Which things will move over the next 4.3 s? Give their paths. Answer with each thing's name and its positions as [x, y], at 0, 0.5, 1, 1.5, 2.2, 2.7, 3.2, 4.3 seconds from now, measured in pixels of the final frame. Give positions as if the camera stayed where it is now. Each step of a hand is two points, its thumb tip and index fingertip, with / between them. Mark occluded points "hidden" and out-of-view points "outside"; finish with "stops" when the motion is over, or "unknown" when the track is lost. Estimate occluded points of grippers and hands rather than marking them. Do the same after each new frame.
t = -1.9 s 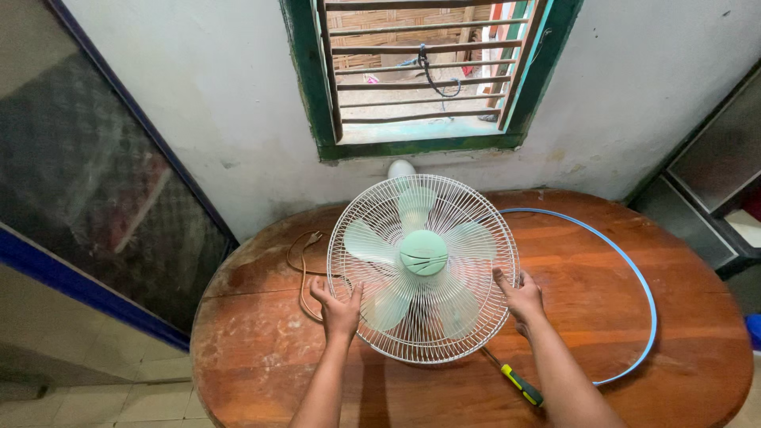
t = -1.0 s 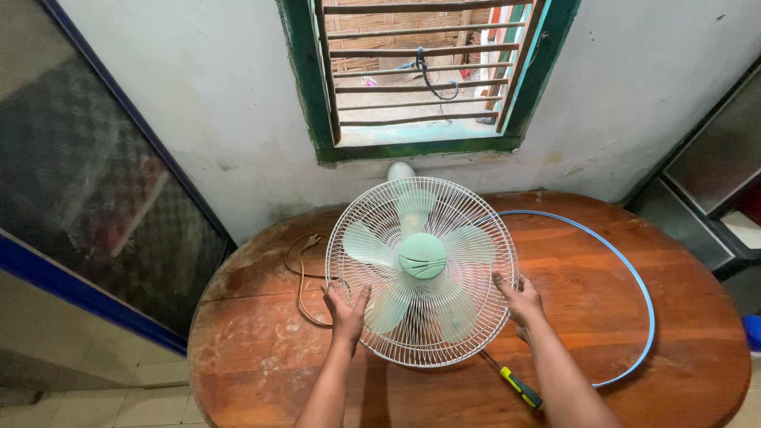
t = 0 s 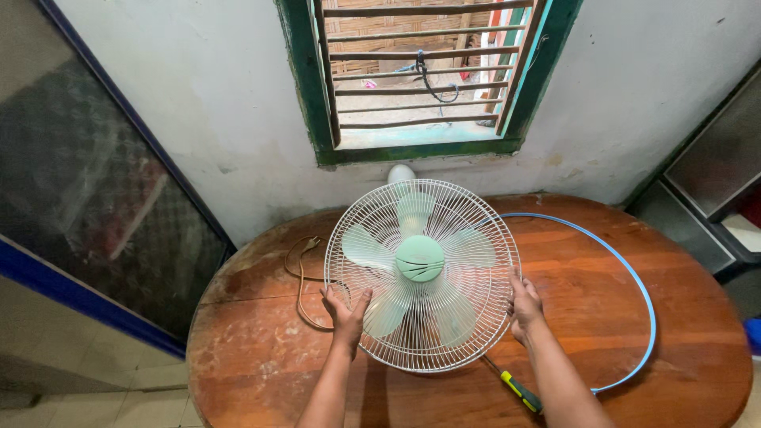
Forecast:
white wire front fan grille: [422, 271] [425, 272] [426, 272] [426, 273] [426, 270] [427, 267] [424, 263] [432, 253]
round mint-green grille cap: [420, 258] [420, 259] [422, 259] [423, 260] [423, 258] [424, 256] [424, 252] [434, 249]
left hand: [370, 290]/[325, 284] [366, 288]/[327, 283] [360, 287]/[326, 281] [352, 286]/[325, 280] [347, 284]/[328, 284] [349, 285]/[330, 283] [347, 279]/[326, 278] [332, 265]/[335, 267]
right hand: [513, 269]/[509, 275] [527, 280]/[516, 284] [527, 278]/[520, 285] [530, 277]/[522, 285] [530, 276]/[524, 283] [532, 273]/[524, 282] [531, 270]/[523, 280] [550, 253]/[534, 255]

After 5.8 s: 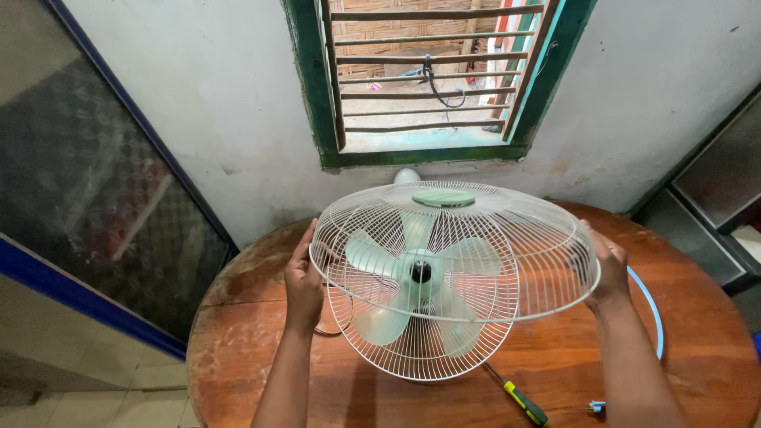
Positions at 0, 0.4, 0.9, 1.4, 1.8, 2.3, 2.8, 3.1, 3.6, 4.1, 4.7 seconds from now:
white wire front fan grille: [452, 238] [461, 181] [446, 164] [446, 213] [443, 238] [439, 239] [435, 243] [442, 246] [440, 249] [442, 253] [440, 257]
round mint-green grille cap: [444, 199] [441, 169] [435, 175] [439, 214] [438, 233] [433, 234] [432, 239] [437, 242] [436, 245] [438, 249] [392, 356]
left hand: [323, 245]/[317, 221] [306, 214]/[313, 196] [307, 189]/[311, 204] [318, 192]/[318, 209] [314, 217]/[320, 214] [361, 299]/[369, 276] [366, 305]/[360, 266] [370, 309]/[366, 270] [369, 311]/[368, 275] [372, 311]/[382, 281] [370, 309]/[385, 280]
right hand: [586, 225]/[570, 233] [637, 192]/[587, 199] [577, 187]/[569, 185] [581, 199]/[568, 212] [569, 222]/[559, 234] [560, 237]/[551, 249] [527, 230]/[543, 218] [439, 259]/[448, 220] [432, 267]/[434, 242] [436, 269]/[436, 261] [436, 279]/[435, 268]

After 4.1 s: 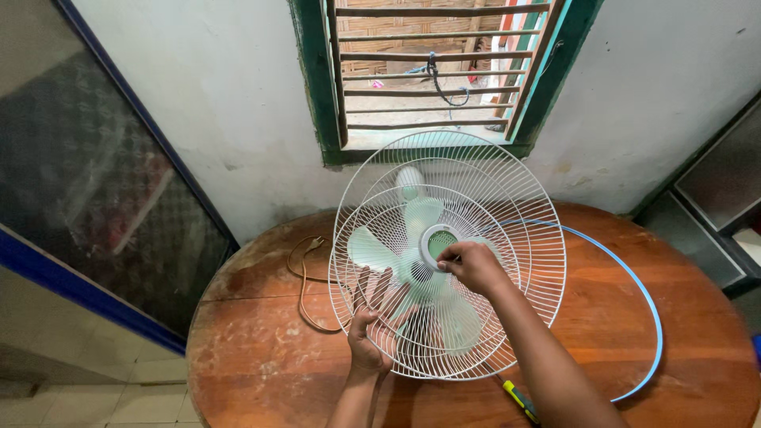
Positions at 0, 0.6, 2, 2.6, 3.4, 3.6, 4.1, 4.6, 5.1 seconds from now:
white wire front fan grille: [446, 251] [444, 255] [424, 240] [420, 222] [452, 178] [457, 194] [450, 232] [439, 250] [448, 251]
round mint-green grille cap: [442, 247] [395, 354] [373, 420] stops
left hand: [375, 309]/[386, 279] [374, 307]/[388, 278] [365, 293]/[356, 262] [351, 267]/[353, 243] [351, 256]/[343, 246] [343, 258]/[341, 252] [348, 267]/[348, 262] [346, 279]/[336, 267] [346, 291]/[338, 274]
right hand: [440, 267]/[439, 259] [439, 277]/[439, 266] [427, 343]/[425, 302] [446, 316]/[439, 306] [548, 260]/[545, 248] [579, 259]/[574, 251] [573, 277]/[560, 267] [544, 292]/[533, 282] [571, 295]/[547, 291]

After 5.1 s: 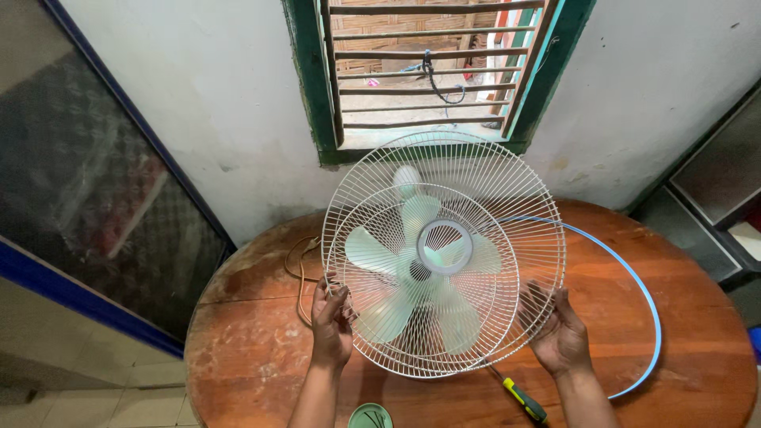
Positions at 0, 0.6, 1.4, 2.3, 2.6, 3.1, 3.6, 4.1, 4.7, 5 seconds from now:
white wire front fan grille: [444, 250] [464, 242] [580, 189] [618, 267] [625, 287] [616, 289] [606, 293] [593, 293] [589, 302] [587, 304]
left hand: [342, 291]/[334, 274] [358, 287]/[352, 272] [465, 267]/[450, 241] [577, 284]/[561, 268] [583, 300]/[577, 288] [582, 319]/[540, 297] [583, 336]/[550, 314] [570, 337]/[539, 324] [562, 347]/[529, 335] [568, 340]/[535, 326]
right hand: [565, 291]/[542, 288] [598, 280]/[589, 287] [710, 284]/[709, 289] [615, 327]/[623, 314] [606, 341]/[617, 330] [588, 336]/[593, 330] [578, 339]/[574, 327] [568, 347]/[560, 331] [553, 362]/[552, 364] [548, 362]/[545, 367]

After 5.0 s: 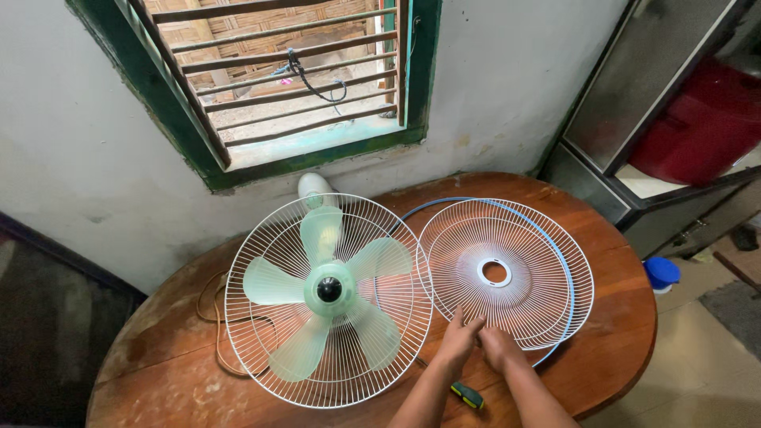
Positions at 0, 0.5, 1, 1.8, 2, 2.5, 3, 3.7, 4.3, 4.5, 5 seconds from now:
left hand: [484, 317]/[459, 307] [479, 304]/[463, 296] [461, 289]/[452, 275] [372, 283]/[369, 267] [344, 286]/[343, 269] unknown
right hand: [480, 336]/[479, 341] [474, 333]/[473, 328] [471, 288]/[475, 275] [420, 272]/[425, 256] [399, 274]/[404, 257] [360, 282]/[367, 263] [324, 299]/[331, 277] [298, 335]/[303, 310] [279, 398]/[285, 364] [275, 415]/[277, 382] outside/[291, 420]

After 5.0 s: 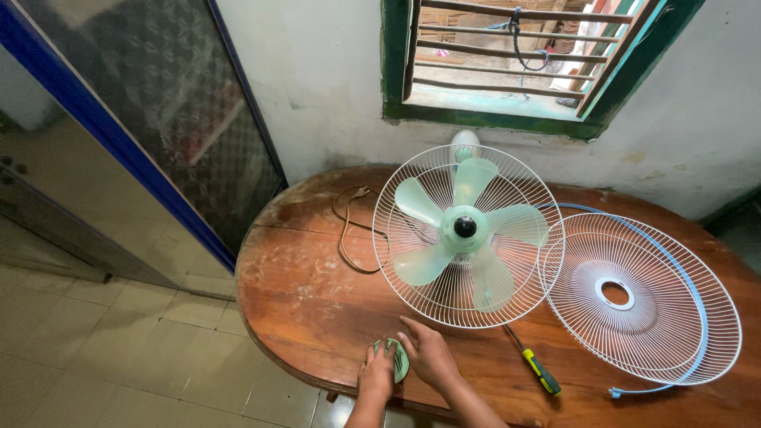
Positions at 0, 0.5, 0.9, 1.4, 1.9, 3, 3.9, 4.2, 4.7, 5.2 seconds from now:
round mint-green grille cap: [390, 360] [386, 334] [357, 299] [364, 259] [412, 235] [540, 232] [600, 260] [626, 272] [632, 290] [625, 293]
left hand: [394, 388]/[394, 342] [390, 346]/[387, 346] [353, 302]/[354, 309] [349, 261]/[361, 265] [394, 238]/[409, 233] [523, 247]/[533, 234] [591, 280]/[601, 264] [617, 284]/[606, 258] [603, 291]/[584, 273] [608, 302]/[605, 292]
right hand: [399, 334]/[403, 316] [399, 334]/[406, 317] [384, 314]/[390, 299] [390, 266]/[393, 255] [428, 242]/[433, 229] [547, 236]/[534, 233] [619, 272]/[611, 268] [642, 286]/[635, 282] [649, 305]/[648, 302] [634, 311]/[636, 310]

